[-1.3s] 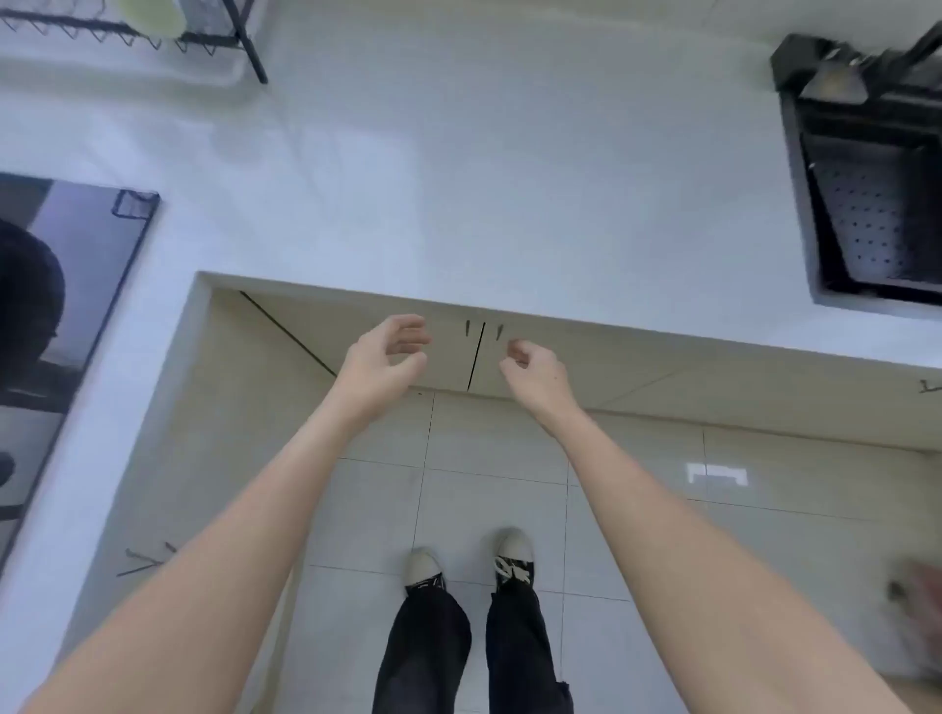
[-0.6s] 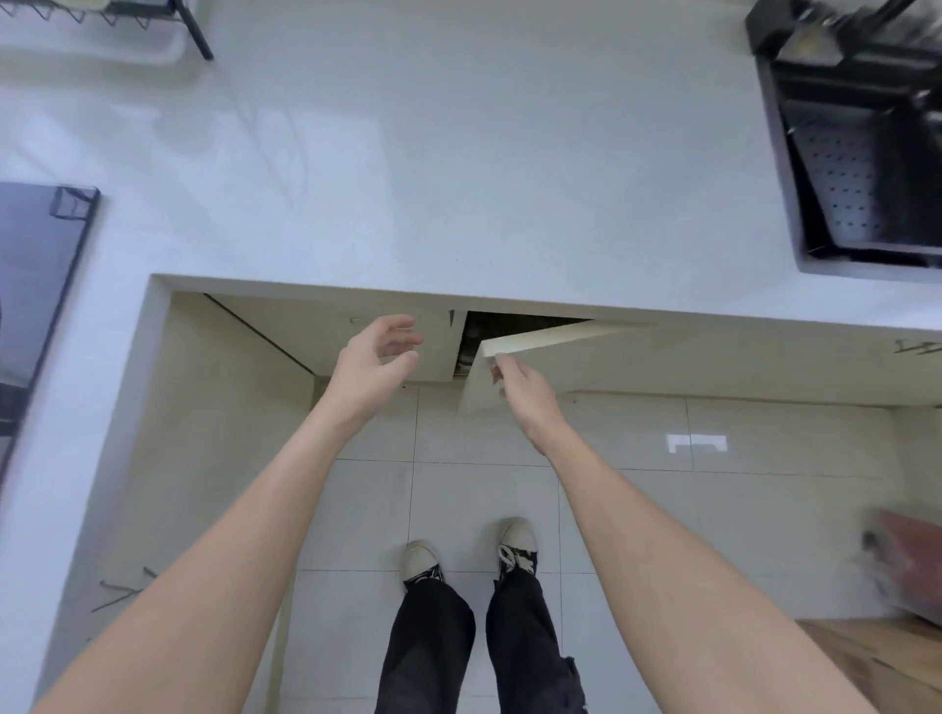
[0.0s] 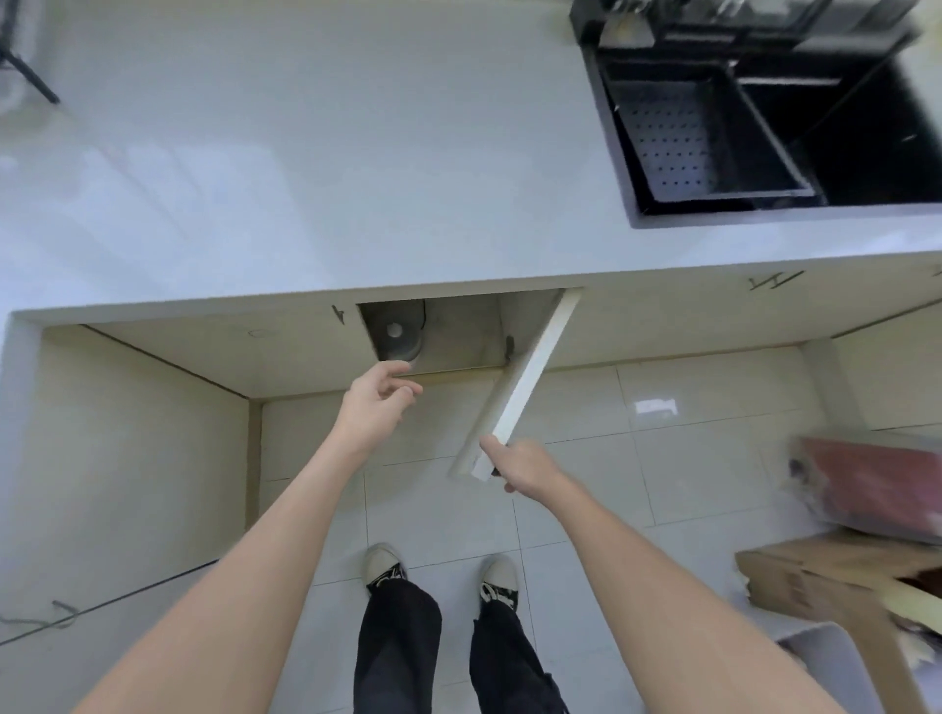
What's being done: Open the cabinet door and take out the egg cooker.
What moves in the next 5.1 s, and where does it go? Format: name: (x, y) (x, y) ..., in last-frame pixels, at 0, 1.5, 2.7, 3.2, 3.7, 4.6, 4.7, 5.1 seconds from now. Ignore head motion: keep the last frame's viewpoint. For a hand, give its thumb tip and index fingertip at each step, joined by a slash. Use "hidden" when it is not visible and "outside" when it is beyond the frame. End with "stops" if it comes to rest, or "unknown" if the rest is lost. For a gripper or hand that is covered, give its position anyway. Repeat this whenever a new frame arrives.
cream cabinet door: (518, 386) (597, 397) (575, 379) stops
cream cabinet door: (250, 350) (250, 350) (270, 364) (242, 388) (207, 406) (234, 429) stops
left hand: (401, 392)/(410, 370) (609, 363)/(592, 356) (347, 340)/(339, 310) (278, 500)/(275, 448) (95, 600)/(108, 584) (124, 530)/(151, 510) (164, 485)/(183, 471) (328, 386)/(332, 372)
right hand: (483, 441)/(493, 476) (678, 438)/(660, 409) (437, 338)/(422, 334) (295, 396)/(286, 405) (67, 522)/(79, 540) (139, 477)/(171, 462) (200, 447)/(226, 434) (378, 370)/(374, 367)

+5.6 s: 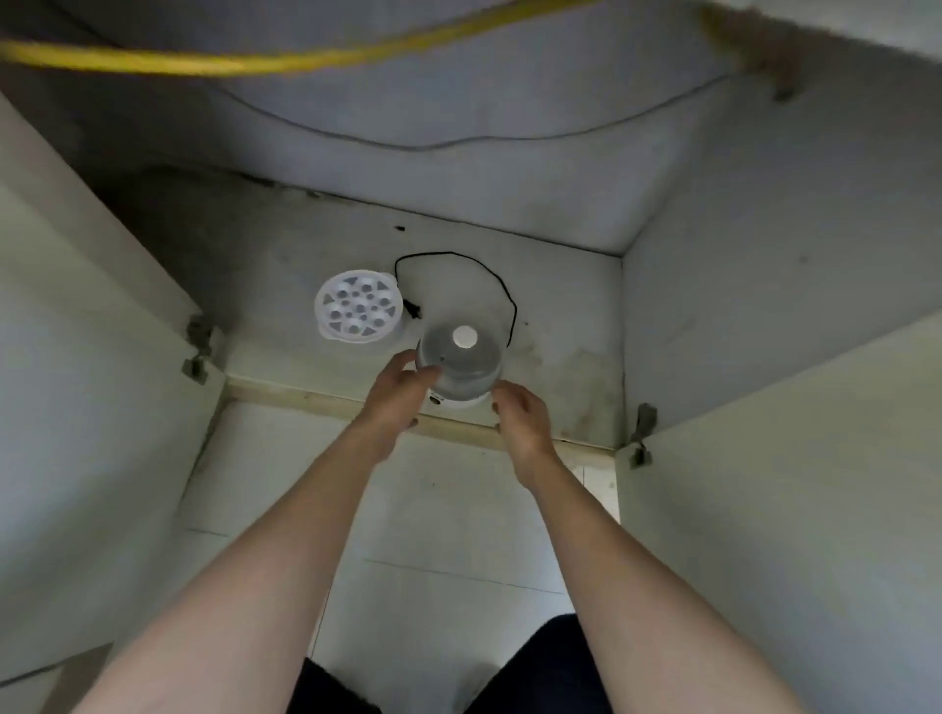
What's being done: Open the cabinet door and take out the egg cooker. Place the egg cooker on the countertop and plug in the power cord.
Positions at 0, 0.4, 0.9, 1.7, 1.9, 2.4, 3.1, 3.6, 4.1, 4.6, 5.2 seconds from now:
egg cooker with clear domed lid: (459, 361) (459, 361) (456, 376) (440, 399) (427, 379) (411, 371) (355, 418) hidden hidden hidden hidden
black power cord with plug: (468, 258) (468, 258) (468, 258) (494, 350) (538, 350) (538, 352) hidden hidden hidden hidden hidden
left hand: (437, 362)/(422, 352) (415, 333)/(406, 337) (444, 338)/(443, 353) (434, 371)/(430, 369) (417, 358)/(418, 353) (403, 351)/(380, 343) (305, 337)/(250, 372) unknown
right hand: (494, 394)/(486, 409) (489, 343)/(497, 346) (486, 351)/(485, 364) (510, 359)/(513, 363) (521, 345)/(523, 344) (543, 326)/(535, 311) (584, 385)/(539, 380) unknown

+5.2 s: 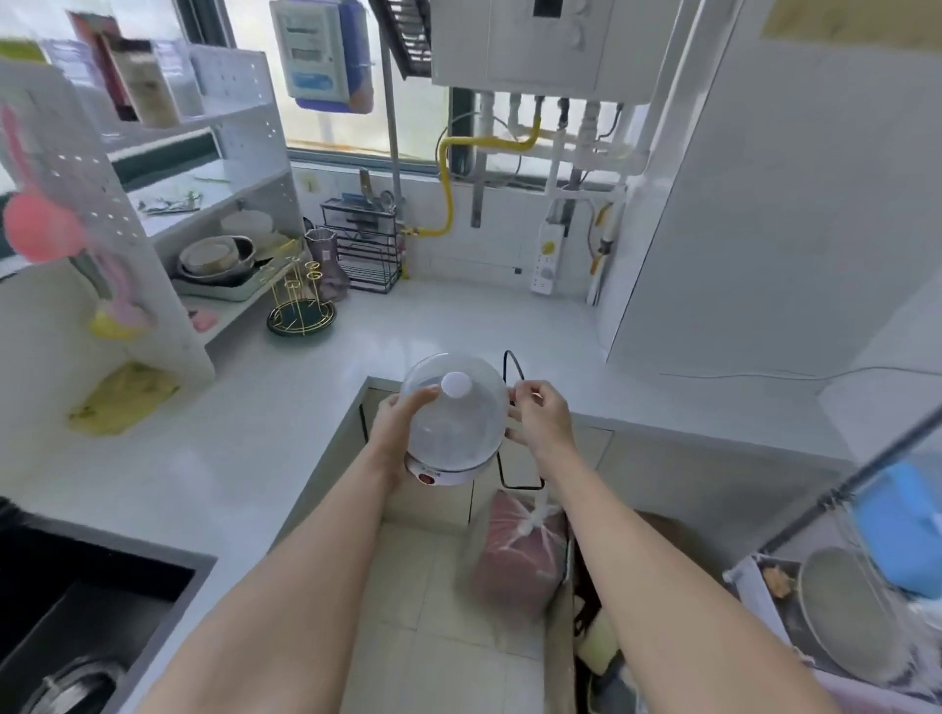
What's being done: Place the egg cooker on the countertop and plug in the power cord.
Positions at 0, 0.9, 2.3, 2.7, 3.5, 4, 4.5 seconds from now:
egg cooker with clear domed lid: (453, 418) (493, 317) (481, 347) stops
black power cord with plug: (517, 375) (532, 285) (522, 287) (519, 306) (539, 295) (558, 286) (550, 291)
left hand: (440, 388)/(436, 395) (486, 278)/(481, 297) (473, 308)/(458, 324) (473, 306)/(460, 329) (469, 287)/(467, 291) (511, 299)/(510, 298) (512, 291)/(508, 298)
right hand: (522, 385)/(512, 393) (528, 293)/(525, 298) (526, 304)/(519, 301) (515, 319)/(510, 321) (547, 304)/(535, 303) (565, 295)/(554, 290) (562, 302)/(552, 299)

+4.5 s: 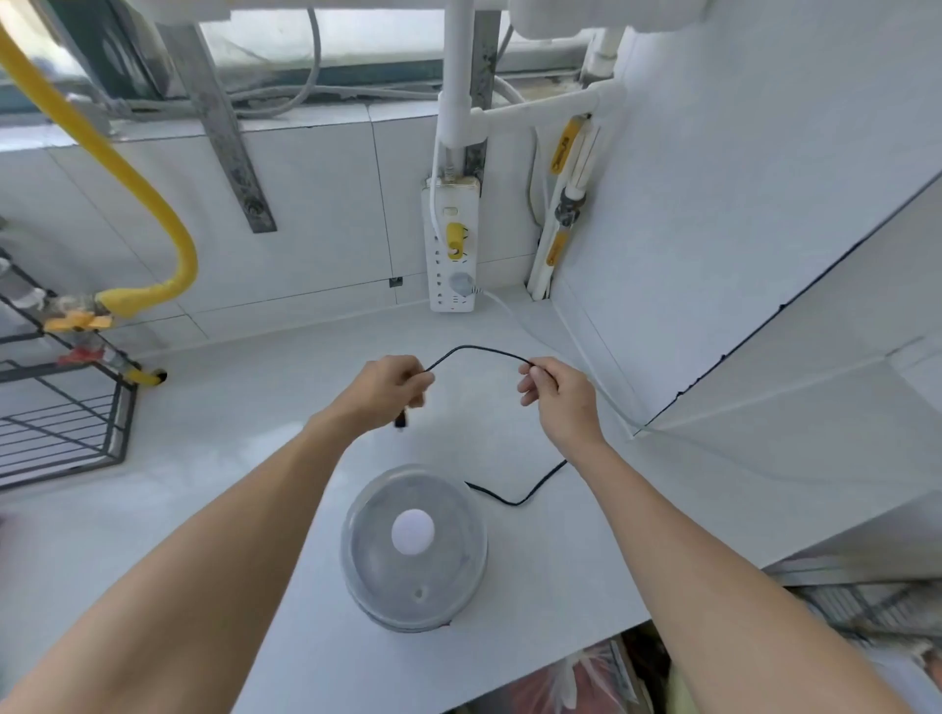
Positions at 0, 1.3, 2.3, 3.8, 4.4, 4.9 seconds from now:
black power cord with plug: (508, 355) (476, 345) (474, 379) (478, 402) (487, 420) (478, 454)
left hand: (423, 374)/(422, 392) (390, 306)/(396, 305) (421, 324)/(404, 319) (430, 318)/(430, 317) stops
right hand: (541, 372)/(521, 376) (522, 396)/(501, 355) (481, 382)/(488, 396) (462, 305)/(459, 285) (458, 314)/(454, 293) (457, 318)/(454, 292)

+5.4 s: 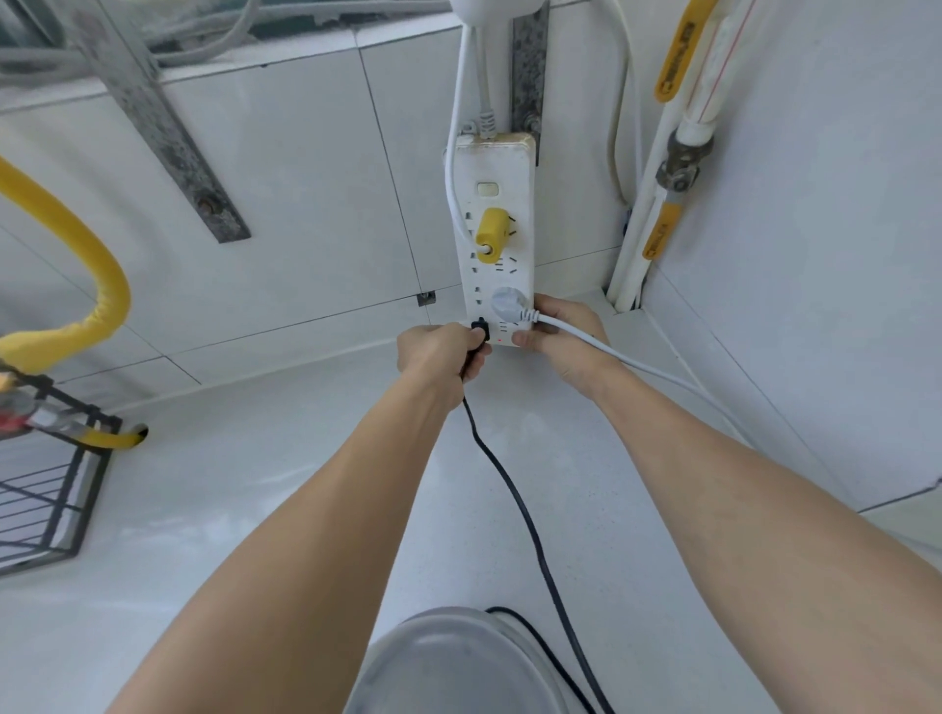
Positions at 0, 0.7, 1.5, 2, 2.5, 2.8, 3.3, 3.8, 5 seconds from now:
black power cord with plug: (537, 545) (519, 533) (639, 432) (568, 464) (647, 446) (647, 474) (655, 463) (668, 436) (611, 432)
left hand: (478, 341)/(473, 340) (492, 355)/(490, 356) (421, 339)/(389, 341) (455, 432)/(428, 422) (489, 367)/(480, 385) (444, 327)/(450, 296) (477, 336)/(477, 323) (470, 343)/(470, 332) (431, 377)/(435, 355)
right hand: (515, 342)/(506, 308) (522, 344)/(525, 312) (662, 435)/(633, 448) (613, 561)/(620, 481) (515, 392)/(502, 390) (528, 386)/(522, 391) (520, 371)/(528, 390) (506, 364)/(527, 391) (620, 527)/(638, 459)

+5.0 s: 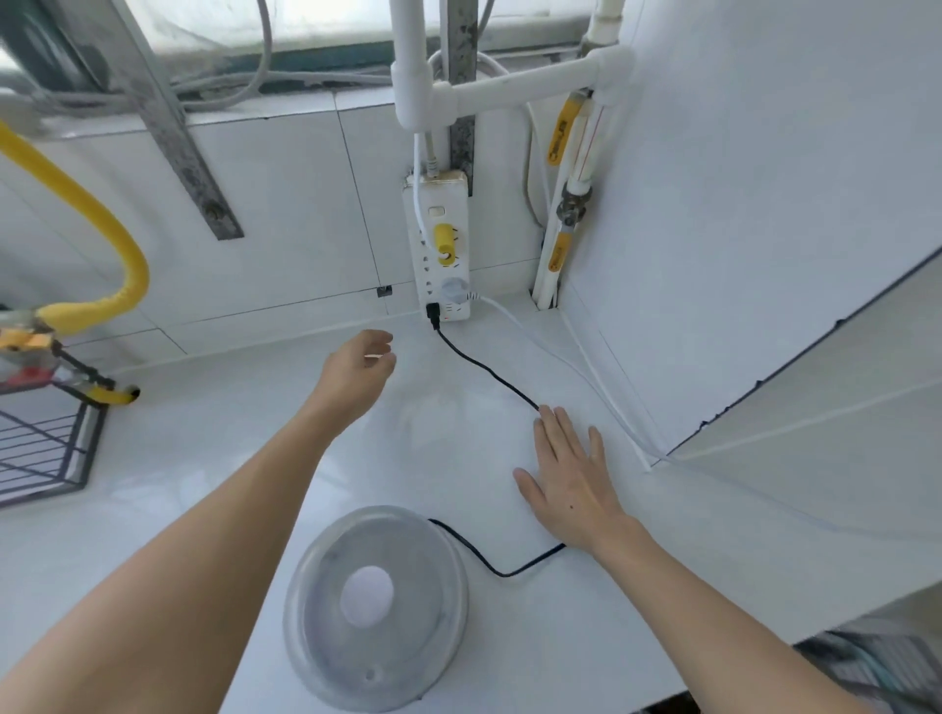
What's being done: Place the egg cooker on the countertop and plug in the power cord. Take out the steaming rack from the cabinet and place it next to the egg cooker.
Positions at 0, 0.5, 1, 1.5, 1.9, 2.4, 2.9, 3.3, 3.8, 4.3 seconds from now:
egg cooker with clear domed lid: (377, 607) (377, 607) (384, 593) (389, 627) (389, 627) (389, 627) hidden hidden hidden hidden
left hand: (384, 353)/(388, 337) (347, 427)/(350, 408) (315, 626)/(308, 597) (270, 640)/(241, 600) outside unknown
right hand: (521, 467)/(540, 420) (519, 471)/(534, 426) (446, 608)/(432, 631) (476, 611)/(449, 612) outside/(133, 682) unknown

